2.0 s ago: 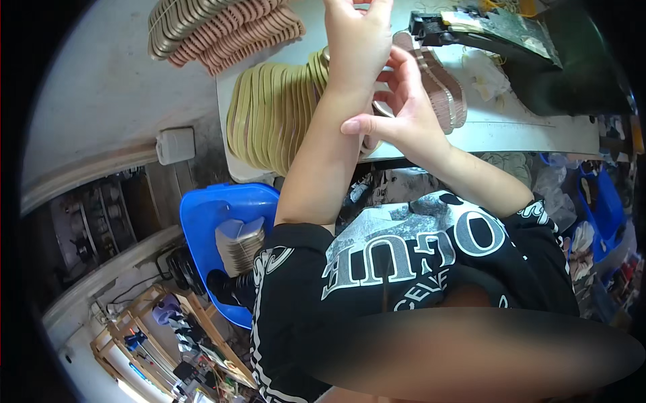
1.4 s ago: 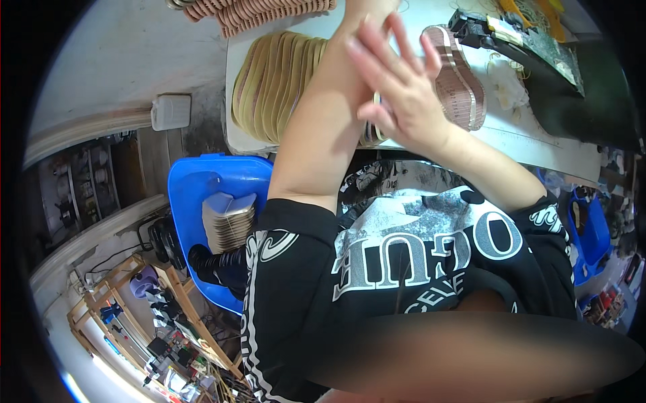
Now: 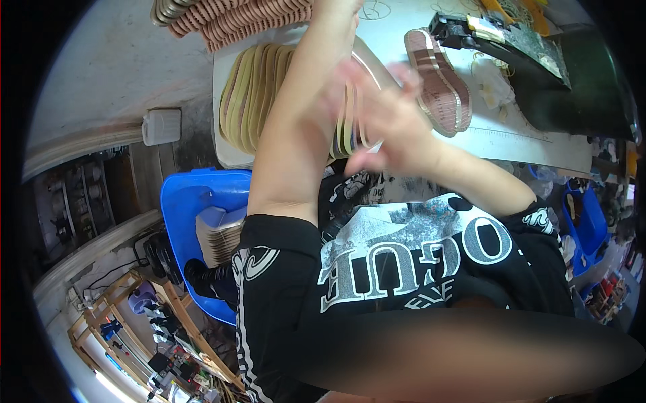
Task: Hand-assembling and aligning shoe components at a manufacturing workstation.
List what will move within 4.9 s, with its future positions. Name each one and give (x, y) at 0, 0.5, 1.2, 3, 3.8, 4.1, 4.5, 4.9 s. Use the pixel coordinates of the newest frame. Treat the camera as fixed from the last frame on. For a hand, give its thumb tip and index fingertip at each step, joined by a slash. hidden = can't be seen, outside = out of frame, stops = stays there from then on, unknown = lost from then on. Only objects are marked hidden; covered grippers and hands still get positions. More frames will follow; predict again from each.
pink insole with folded gold edge: (378, 73) (382, 70) (409, 77) hidden hidden (475, 64) stops
pink insole with yellow-gold edging: (372, 103) (372, 103) (387, 78) (445, 20) (485, 23) (498, 23) (500, 15) (489, 13)
left hand: outside (346, 55)/(321, 35) (378, 97)/(378, 67) (429, 0)/outside outside/(445, 1) (469, 5)/outside (467, 20)/(455, 8) (464, 17)/(449, 10)
right hand: (348, 174)/(325, 101) (414, 124)/(413, 94) (430, 122)/(429, 105) (443, 96)/(423, 96) (479, 75)/(450, 71) (481, 51)/(450, 50) (494, 40)/(462, 40) (497, 36)/(464, 43)

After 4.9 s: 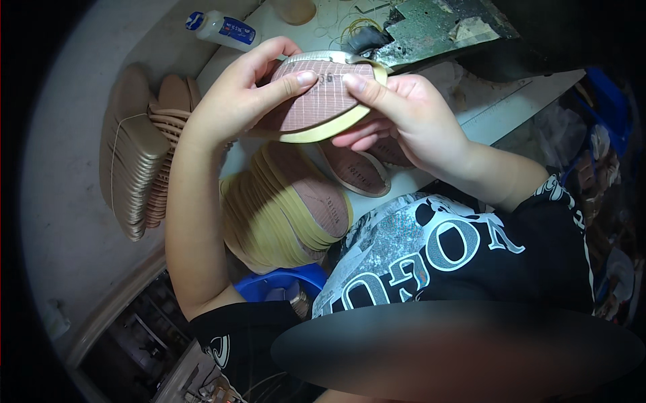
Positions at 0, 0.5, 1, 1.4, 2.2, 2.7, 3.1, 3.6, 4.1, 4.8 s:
pink insole with yellow-gold edging: (308, 99) (285, 114) (359, 129) (359, 120) (335, 89) (328, 76) (333, 87) (307, 152) (392, 123) (306, 163)
left hand: (315, 80)/(305, 68) (291, 64)/(282, 75) (324, 68)/(324, 106) (324, 78)/(302, 103) (297, 39)/(287, 66) (331, 64)/(314, 25) (342, 74)/(321, 79) (322, 66)/(315, 91) (318, 60)/(312, 103) (269, 114)/(268, 133)
right hand: (354, 80)/(334, 111) (330, 54)/(315, 80) (359, 128)/(344, 123) (358, 102)/(353, 106) (379, 147)/(358, 162) (370, 96)/(343, 117) (388, 81)/(360, 111) (353, 62)/(336, 82) (418, 135)/(400, 138) (349, 191)/(336, 177)

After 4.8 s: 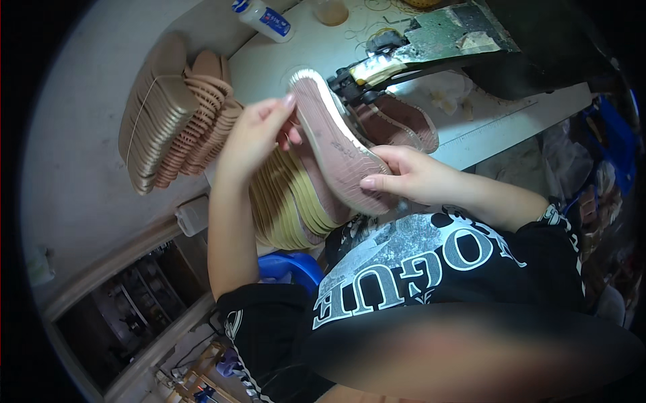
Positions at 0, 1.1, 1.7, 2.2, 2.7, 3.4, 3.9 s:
pink insole with yellow-gold edging: (335, 143) (340, 143) (373, 154) stops
pink insole with yellow-gold edging: (318, 183) (318, 183) (320, 174) (325, 190) (316, 225) (324, 167) (369, 96)
left hand: (298, 99)/(292, 118) (352, 174)/(317, 152) (330, 165)/(305, 136) (317, 173)/(277, 155) (325, 158)/(330, 138) (312, 73)/(303, 64) (339, 31)/(332, 35)
right hand: (365, 181)/(353, 169) (369, 169)/(361, 158) (372, 174)/(363, 163) (341, 170)/(333, 152) (368, 147)/(347, 167) (378, 161)/(367, 157) (401, 124)/(387, 127)

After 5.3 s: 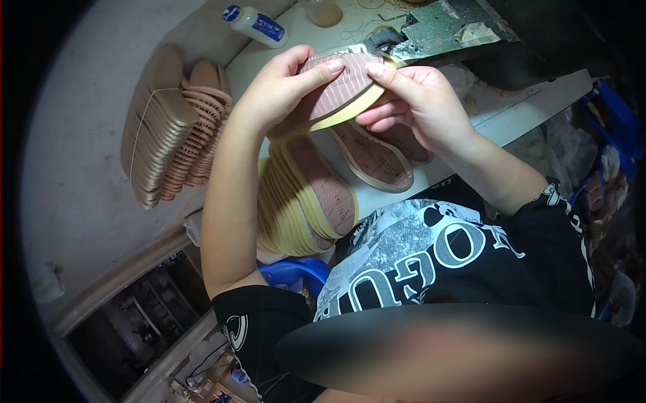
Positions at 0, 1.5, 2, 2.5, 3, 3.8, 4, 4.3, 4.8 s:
pink insole with yellow-gold edging: (323, 96) (359, 95) (348, 57) (361, 66) (322, 107) (412, 111) (399, 84) (347, 92) (278, 253)
left hand: (339, 67)/(329, 75) (314, 51)/(302, 92) (346, 75)/(334, 52) (351, 83)/(337, 76) (342, 79)/(328, 89) (353, 68)/(338, 106) (348, 62)/(326, 97) (305, 42)/(311, 65) (275, 149)/(305, 145)
right hand: (378, 68)/(363, 93) (394, 119)/(381, 133) (376, 90)/(356, 109) (390, 90)/(368, 112) (371, 60)/(352, 88) (413, 110)/(401, 124) (434, 118)/(418, 130) (372, 100)/(364, 118) (372, 243)/(371, 216)

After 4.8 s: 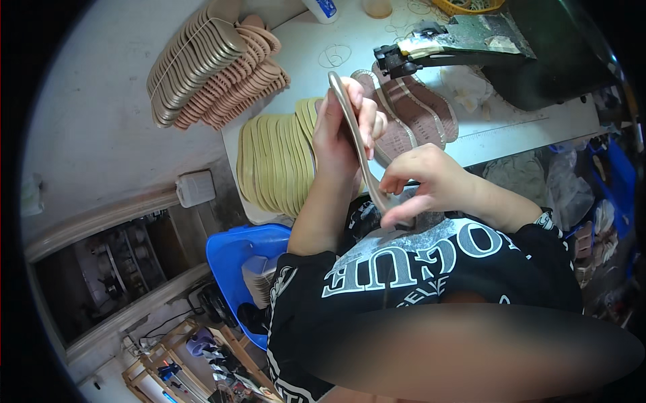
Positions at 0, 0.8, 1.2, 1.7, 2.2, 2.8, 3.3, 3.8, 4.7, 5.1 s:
pink insole with yellow-gold edging: (358, 146) (361, 131) (358, 130) (370, 113) (383, 122) stops
pink insole with yellow-gold edging: (353, 147) (353, 147) (353, 147) (353, 147) (356, 124) (374, 122) (390, 85) (408, 59) (413, 50) (408, 38)
left hand: (326, 96)/(356, 101) (323, 111)/(354, 88) (331, 120)/(350, 91) (353, 155)/(324, 131) (361, 152)/(332, 126) (365, 111)/(357, 95) (394, 93)/(377, 80) (393, 35)/(382, 34) (384, 14)/(353, 9) (403, 49)/(391, 38)
right hand: (390, 219)/(393, 193) (396, 106)/(378, 113) (404, 122)/(387, 120) (381, 153)/(377, 137) (390, 170)/(382, 152) (399, 156)/(390, 151) (405, 121)/(408, 133) (423, 92)/(411, 99) (421, 85)/(403, 95) (430, 54)/(404, 73)

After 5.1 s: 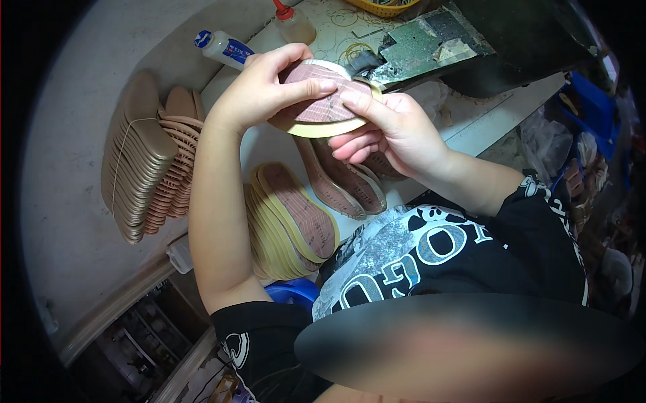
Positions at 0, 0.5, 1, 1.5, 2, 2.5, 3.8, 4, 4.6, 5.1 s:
pink insole with yellow-gold edging: (318, 99) (305, 130) (363, 136) (356, 119) (345, 93) (332, 86) (347, 160) (387, 136) (325, 126) (318, 159)
left hand: (326, 88)/(311, 76) (323, 81)/(308, 98) (342, 98)/(330, 130) (325, 99)/(314, 125) (294, 67)/(281, 96) (340, 84)/(332, 70) (328, 84)/(320, 121) (330, 82)/(320, 130) (266, 66)/(270, 106) (308, 206)/(271, 196)
right hand: (354, 93)/(334, 120) (348, 81)/(330, 100) (364, 119)/(367, 126) (400, 178)/(394, 178) (378, 131)/(365, 143) (354, 96)/(338, 116) (361, 86)/(345, 103) (409, 146)/(396, 156) (351, 131)/(339, 147) (354, 185)/(337, 164)

